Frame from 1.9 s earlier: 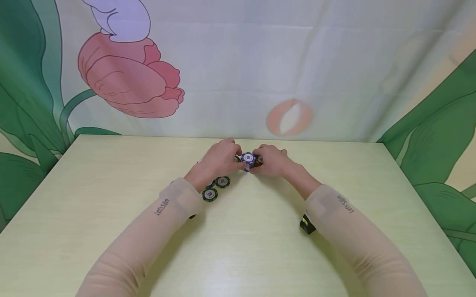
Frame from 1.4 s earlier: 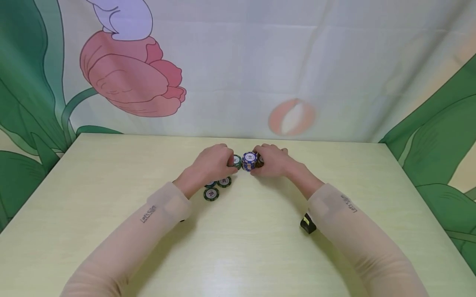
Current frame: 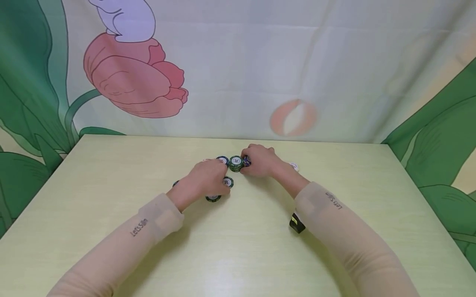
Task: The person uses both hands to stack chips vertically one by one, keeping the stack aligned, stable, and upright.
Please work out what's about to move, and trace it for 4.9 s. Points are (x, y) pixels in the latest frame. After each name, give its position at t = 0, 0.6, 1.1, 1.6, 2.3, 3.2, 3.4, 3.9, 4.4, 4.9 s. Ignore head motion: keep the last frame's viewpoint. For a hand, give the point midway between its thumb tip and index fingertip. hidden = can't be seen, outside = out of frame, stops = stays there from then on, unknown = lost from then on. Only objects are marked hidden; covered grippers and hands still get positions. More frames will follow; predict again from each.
green poker chip: (228, 182) (228, 173) (233, 162) (234, 160) stops
green poker chip: (213, 197) (213, 197) (213, 197) (213, 197) (213, 197) (213, 197) (216, 195) (227, 192) (229, 189) (231, 188)
left hand: (219, 182) (221, 174) (224, 165) (227, 161) (227, 163) (211, 188) (212, 190) (221, 190) stops

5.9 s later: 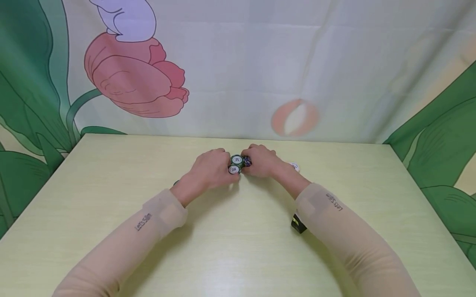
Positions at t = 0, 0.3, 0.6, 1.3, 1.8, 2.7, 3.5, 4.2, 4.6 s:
green poker chip: (234, 169) (235, 165) (235, 162) (235, 159) stops
left hand: (225, 171) (226, 167) (227, 164) (227, 160) (227, 164) (225, 160) (197, 176) (194, 182) (198, 179)

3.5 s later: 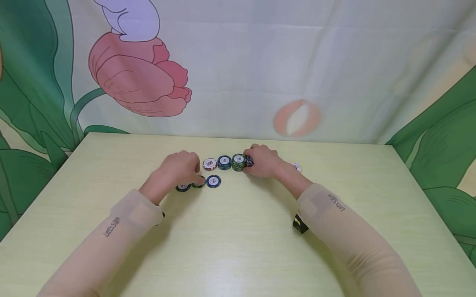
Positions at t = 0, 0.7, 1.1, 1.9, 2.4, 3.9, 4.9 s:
green poker chip: (199, 182) (201, 181) (202, 176) (231, 159) (236, 158) stops
left hand: (199, 175) (196, 181) (200, 178) (226, 160) (231, 160) (230, 161) (211, 180)

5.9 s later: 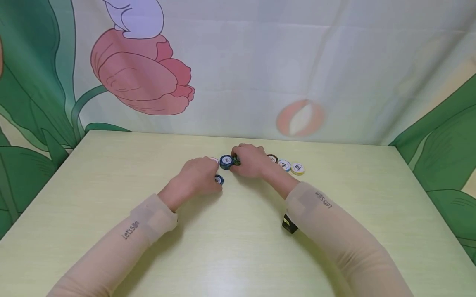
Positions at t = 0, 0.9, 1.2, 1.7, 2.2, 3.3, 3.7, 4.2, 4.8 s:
blue poker chip: (218, 179) (223, 162) (223, 161) stops
left hand: (213, 178) (216, 165) (217, 163) (219, 161) (217, 161) (219, 160) (205, 164) (187, 178) (184, 180)

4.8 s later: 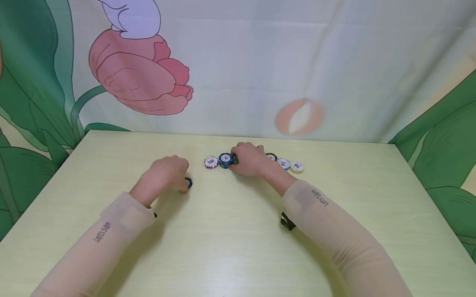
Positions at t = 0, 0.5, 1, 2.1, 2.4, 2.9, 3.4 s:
blue poker chip: (187, 182) (192, 177) (206, 169) (225, 157) stops
left hand: (183, 180) (187, 178) (203, 171) (220, 160) stops

